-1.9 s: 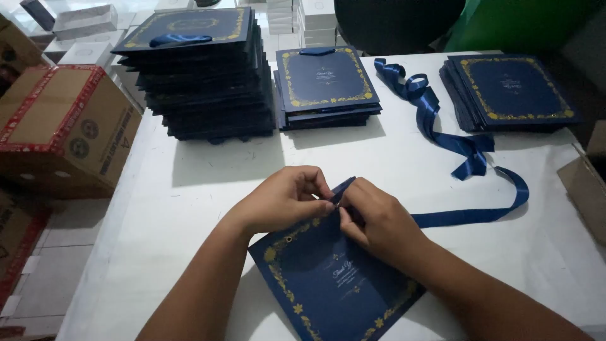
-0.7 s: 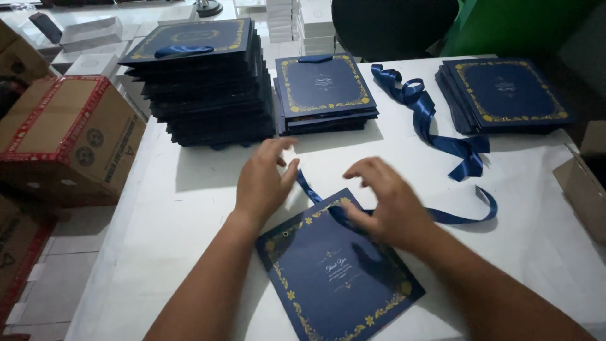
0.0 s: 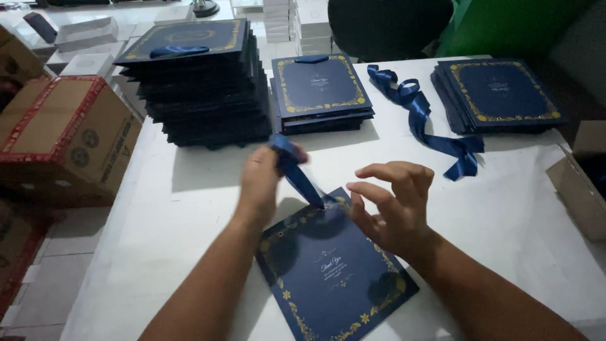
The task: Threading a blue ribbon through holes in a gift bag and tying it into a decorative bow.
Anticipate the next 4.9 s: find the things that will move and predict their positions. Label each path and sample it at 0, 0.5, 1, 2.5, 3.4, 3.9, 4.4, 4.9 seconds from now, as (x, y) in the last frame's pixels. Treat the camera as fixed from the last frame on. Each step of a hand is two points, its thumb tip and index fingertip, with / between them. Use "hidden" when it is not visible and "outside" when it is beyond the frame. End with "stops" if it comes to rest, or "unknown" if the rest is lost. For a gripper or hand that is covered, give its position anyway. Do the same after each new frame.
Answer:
blue satin ribbon: (296, 175) (275, 178) (312, 174) (305, 187) (308, 197) (310, 200) stops
left hand: (277, 141)/(302, 149) (250, 134)/(295, 115) (296, 163)/(298, 157) (307, 180)/(307, 186) (298, 178)/(302, 168) (299, 177)/(305, 170) (297, 181)/(305, 172) (298, 190)/(307, 183)
right hand: (353, 192)/(348, 188) (324, 188)/(316, 162) (320, 166)/(313, 149) (300, 191)/(297, 169) (308, 182)/(305, 181) (310, 180)/(306, 180) (311, 183)/(304, 178) (310, 181)/(303, 176)

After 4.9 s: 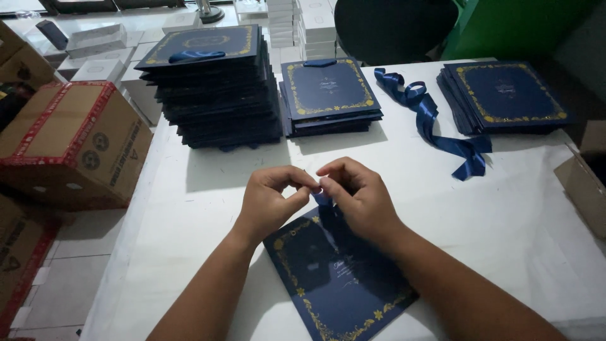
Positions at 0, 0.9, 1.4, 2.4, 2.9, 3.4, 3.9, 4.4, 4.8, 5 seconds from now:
navy gift bag with gold border: (341, 267) (341, 267) (337, 266) (340, 242) (342, 241) (344, 242) (352, 245) (302, 290) (304, 295) (303, 285)
blue satin ribbon: (325, 199) (325, 201) (320, 199) (335, 180) (335, 182) (335, 181) (316, 201) (321, 225) (327, 236) (319, 219)
left hand: (312, 188)/(321, 181) (317, 178)/(320, 178) (291, 228)/(285, 224) (294, 201)/(312, 204) (304, 215)/(310, 208) (305, 216)/(310, 208) (293, 210)/(295, 186) (261, 176)/(258, 151) (297, 213)/(273, 226) (300, 204)/(290, 205)
right hand: (324, 179)/(317, 175) (320, 178)/(320, 181) (318, 186)/(319, 186) (308, 209)/(314, 211) (310, 215)/(310, 217) (309, 214)/(313, 219) (301, 230)/(310, 210) (337, 170)/(339, 162) (332, 227)/(348, 231) (331, 213)/(328, 203)

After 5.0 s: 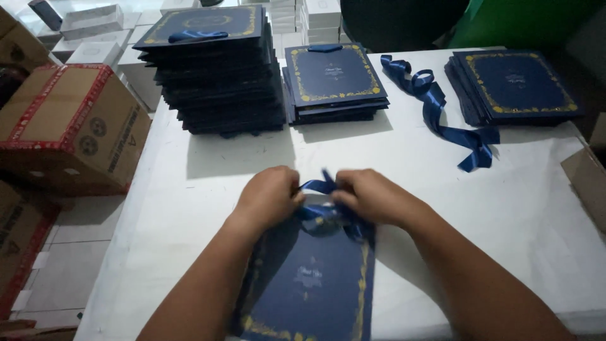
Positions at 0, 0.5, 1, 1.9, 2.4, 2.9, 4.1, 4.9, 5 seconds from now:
navy gift bag with gold border: (307, 275) (345, 233) (358, 248) (354, 279) (350, 274) (350, 274) (340, 259) stops
blue satin ribbon: (324, 208) (319, 181) (341, 187) (347, 220) (339, 222) (334, 213) (322, 200) (318, 192) (316, 188)
left hand: (304, 193)/(293, 194) (289, 160)/(286, 162) (332, 188)/(325, 188) (344, 208)/(342, 206) (313, 190)/(300, 198) (299, 167)/(295, 172) (304, 206)/(299, 197) (293, 210)/(309, 195) (292, 209)/(307, 192)
right hand: (336, 202)/(333, 193) (358, 143)/(355, 152) (350, 143)/(355, 149) (363, 124)/(376, 131) (354, 187)/(363, 190) (340, 169)/(346, 172) (302, 185)/(320, 183) (306, 173)/(311, 173) (308, 168)/(314, 172)

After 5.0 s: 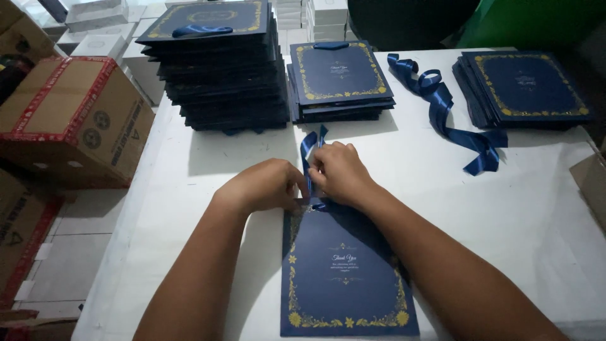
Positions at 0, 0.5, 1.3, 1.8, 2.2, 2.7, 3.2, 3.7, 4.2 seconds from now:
navy gift bag with gold border: (345, 261) (346, 261) (341, 249) (344, 255) stops
blue satin ribbon: (318, 189) (330, 187) (320, 188) (316, 176) (316, 176) (316, 176) (310, 174) (307, 176) (307, 180)
left hand: (294, 210)/(309, 193) (313, 171)/(299, 177) (299, 125)/(303, 126) (313, 132)/(317, 128) (314, 131)/(319, 130) (318, 133)/(317, 128) (304, 125)/(305, 123) (281, 113)/(279, 115) (283, 131)/(282, 122)
right hand: (311, 168)/(317, 173) (343, 137)/(353, 148) (344, 131)/(339, 129) (331, 140)/(324, 136) (332, 137)/(328, 137) (335, 133)/(327, 121) (324, 155)/(319, 147) (327, 155)/(323, 145) (349, 140)/(341, 127)

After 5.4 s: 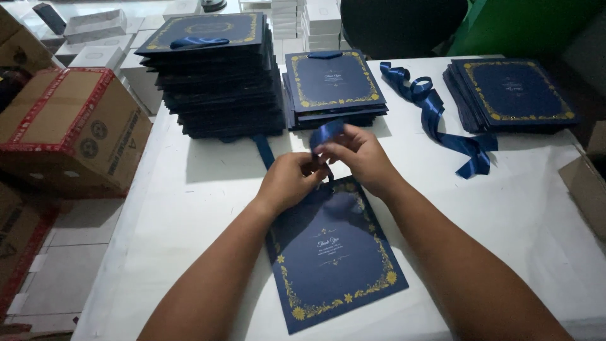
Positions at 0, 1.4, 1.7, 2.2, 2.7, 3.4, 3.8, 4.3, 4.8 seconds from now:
blue satin ribbon: (320, 166) (307, 176) (315, 177) (321, 184) (312, 183) (311, 176) (313, 175) (313, 180) (308, 178)
left hand: (329, 172)/(324, 173) (283, 131)/(294, 132) (309, 136)/(313, 133) (277, 150)/(268, 142) (298, 142)/(293, 127) (314, 143)/(312, 129) (307, 140)/(313, 131) (314, 159)/(316, 143) (305, 138)/(305, 136)
right hand: (323, 147)/(319, 138) (325, 185)/(325, 185) (310, 148)/(302, 137) (322, 146)/(316, 137) (309, 157)/(304, 158) (316, 145)/(309, 143) (319, 145)/(311, 148) (314, 155)/(307, 155) (303, 168)/(301, 163)

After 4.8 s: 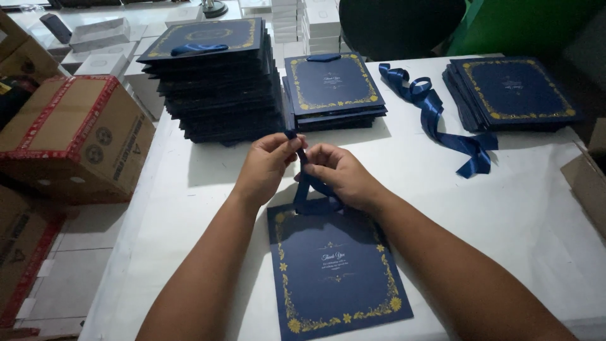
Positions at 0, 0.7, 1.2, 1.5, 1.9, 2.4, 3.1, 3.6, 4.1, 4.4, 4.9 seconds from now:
navy gift bag with gold border: (335, 260) (336, 253) (335, 254) (335, 254) (335, 254) (328, 244) (326, 220) (320, 227) (313, 238) (315, 236) (317, 233)
blue satin ribbon: (308, 180) (308, 174) (308, 172) (308, 171) (309, 169) (308, 163) (306, 149) (298, 170) (297, 170) (298, 176) (306, 163)
left hand: (304, 141)/(304, 139) (297, 131)/(299, 133) (300, 133)/(301, 134) (304, 135)/(305, 135) (293, 131)/(294, 133) (284, 123)/(284, 126) (297, 149)/(277, 119) (296, 180)/(299, 135) (290, 170)/(290, 136) (298, 175)/(289, 135) (308, 164)/(287, 116)
right hand: (303, 170)/(301, 165) (306, 161)/(306, 157) (294, 169)/(311, 163) (295, 166)/(318, 167) (299, 166)/(308, 163) (308, 163)/(311, 153) (313, 155)/(309, 150) (297, 172)/(297, 176) (301, 173)/(301, 173) (302, 174)/(303, 175) (313, 166)/(315, 164)

